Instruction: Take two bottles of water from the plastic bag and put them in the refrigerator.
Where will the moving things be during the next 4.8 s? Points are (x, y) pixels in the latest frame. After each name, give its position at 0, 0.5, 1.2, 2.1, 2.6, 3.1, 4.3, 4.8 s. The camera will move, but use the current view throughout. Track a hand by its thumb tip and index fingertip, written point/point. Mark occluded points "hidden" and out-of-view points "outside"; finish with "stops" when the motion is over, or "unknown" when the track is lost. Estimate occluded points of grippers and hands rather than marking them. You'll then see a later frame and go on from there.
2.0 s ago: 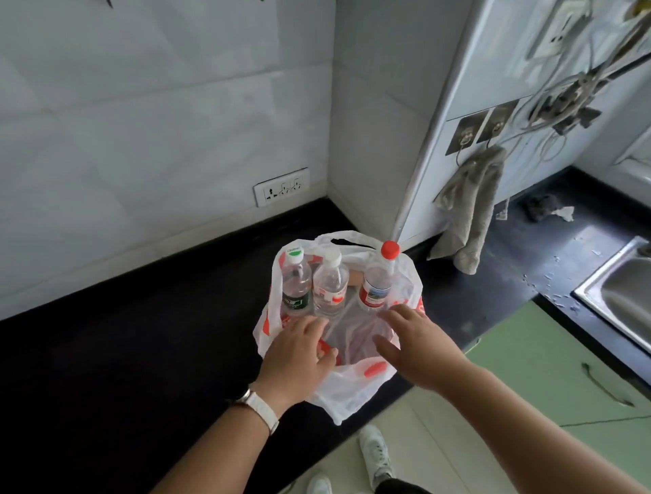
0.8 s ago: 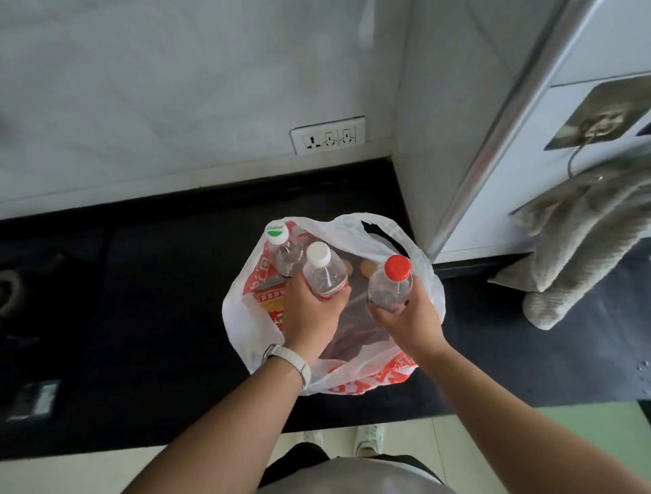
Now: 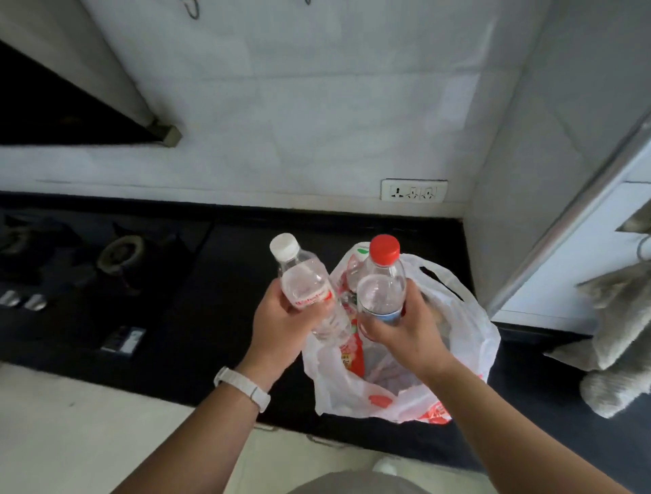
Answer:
white-capped water bottle with red and white label: (309, 290) (7, 408) outside outside outside hidden hidden hidden
red-capped water bottle: (380, 288) (105, 361) outside outside outside hidden hidden hidden
left hand: (332, 304)/(312, 278) (69, 396)/(41, 375) outside outside outside unknown
right hand: (353, 317)/(377, 277) (111, 392)/(119, 349) outside outside outside unknown

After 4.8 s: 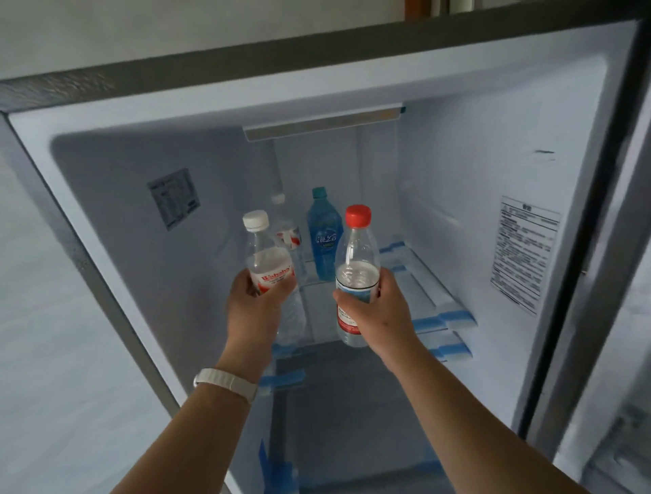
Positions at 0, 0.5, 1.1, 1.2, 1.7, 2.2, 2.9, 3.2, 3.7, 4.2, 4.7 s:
white-capped water bottle with red and white label: (274, 278) (279, 280) (288, 261) (291, 255) (291, 249) (293, 252) (293, 252) (293, 252) hidden hidden hidden
red-capped water bottle: (357, 277) (330, 277) (327, 256) (324, 252) (324, 244) (323, 247) (323, 247) (323, 247) hidden hidden hidden
left hand: (292, 271)/(277, 265) (294, 281)/(282, 268) (309, 290)/(295, 272) (311, 283)/(295, 269) (314, 278)/(299, 265) (311, 325)/(297, 295) (293, 471)/(283, 441) outside outside unknown
right hand: (334, 294)/(355, 275) (315, 299)/(330, 275) (311, 293)/(330, 274) (310, 289)/(327, 272) (311, 284)/(328, 266) (333, 310)/(342, 288) (312, 456)/(311, 420) outside/(250, 484) outside unknown

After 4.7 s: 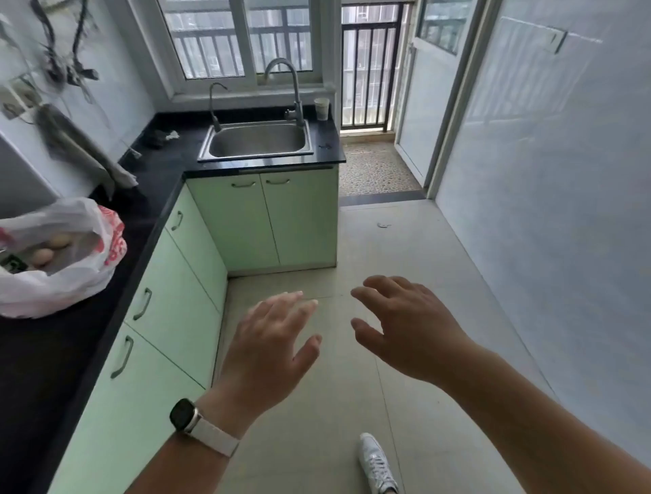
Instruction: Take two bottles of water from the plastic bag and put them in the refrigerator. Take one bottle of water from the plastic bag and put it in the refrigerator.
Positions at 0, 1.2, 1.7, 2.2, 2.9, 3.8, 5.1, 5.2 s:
water bottle with green label: (10, 263) (10, 263) (10, 263) (10, 263) outside (5, 270) outside outside
left hand: (314, 336)/(309, 306) (99, 245)/(91, 242) (30, 240)/(27, 239) (34, 233)/(28, 237) outside (1, 231)/outside outside outside
right hand: (352, 320)/(352, 291) (110, 223)/(107, 211) (39, 216)/(41, 209) (25, 210)/(28, 214) (11, 239)/outside (6, 252)/outside outside (3, 340)/outside

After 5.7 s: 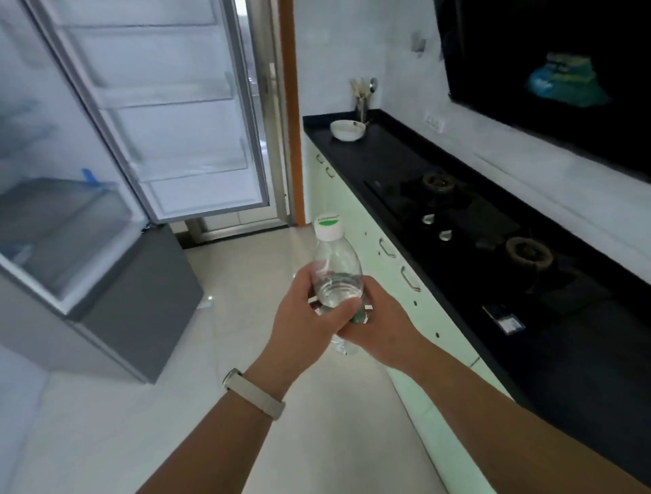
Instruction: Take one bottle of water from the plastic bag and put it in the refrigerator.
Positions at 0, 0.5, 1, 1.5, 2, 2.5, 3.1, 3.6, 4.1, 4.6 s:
water bottle with green label: (338, 283) (221, 260) (198, 187) (149, 174) (74, 158) outside outside outside outside outside
left hand: (355, 303)/(334, 266) (236, 266)/(215, 247) (215, 184)/(195, 171) (165, 171)/(144, 155) (81, 153)/(61, 143) (11, 136)/outside outside outside outside outside
right hand: (330, 323)/(338, 289) (221, 290)/(221, 262) (203, 202)/(200, 186) (155, 187)/(150, 172) (72, 171)/(71, 158) outside outside outside outside outside

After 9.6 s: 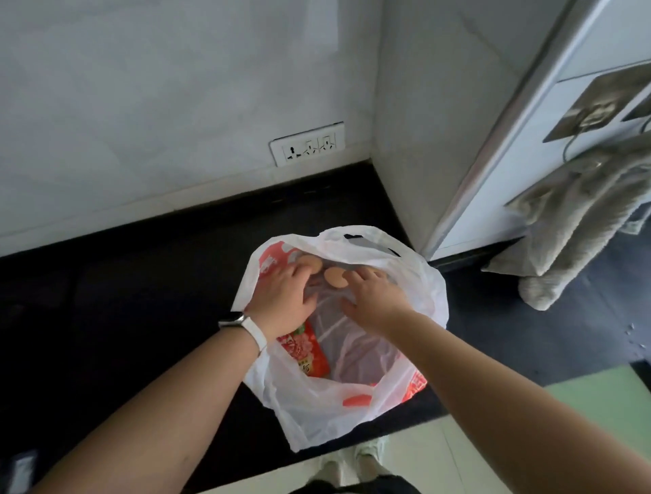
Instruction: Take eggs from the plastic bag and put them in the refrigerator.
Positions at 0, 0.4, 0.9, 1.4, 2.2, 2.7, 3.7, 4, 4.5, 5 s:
brown egg: (309, 264) (311, 275) (312, 290) (314, 308) (300, 292) (220, 344) outside hidden hidden hidden
brown egg: (337, 276) (331, 279) (338, 297) (346, 318) (355, 303) (279, 326) outside hidden hidden hidden
left hand: (316, 292)/(314, 269) (310, 273)/(309, 271) (314, 282)/(313, 287) (318, 318)/(312, 305) (306, 277)/(319, 284) (219, 329)/(237, 328) unknown
right hand: (341, 301)/(346, 276) (326, 278)/(333, 271) (324, 301)/(327, 289) (336, 323)/(340, 309) (348, 296)/(339, 304) (258, 319)/(256, 331) outside unknown

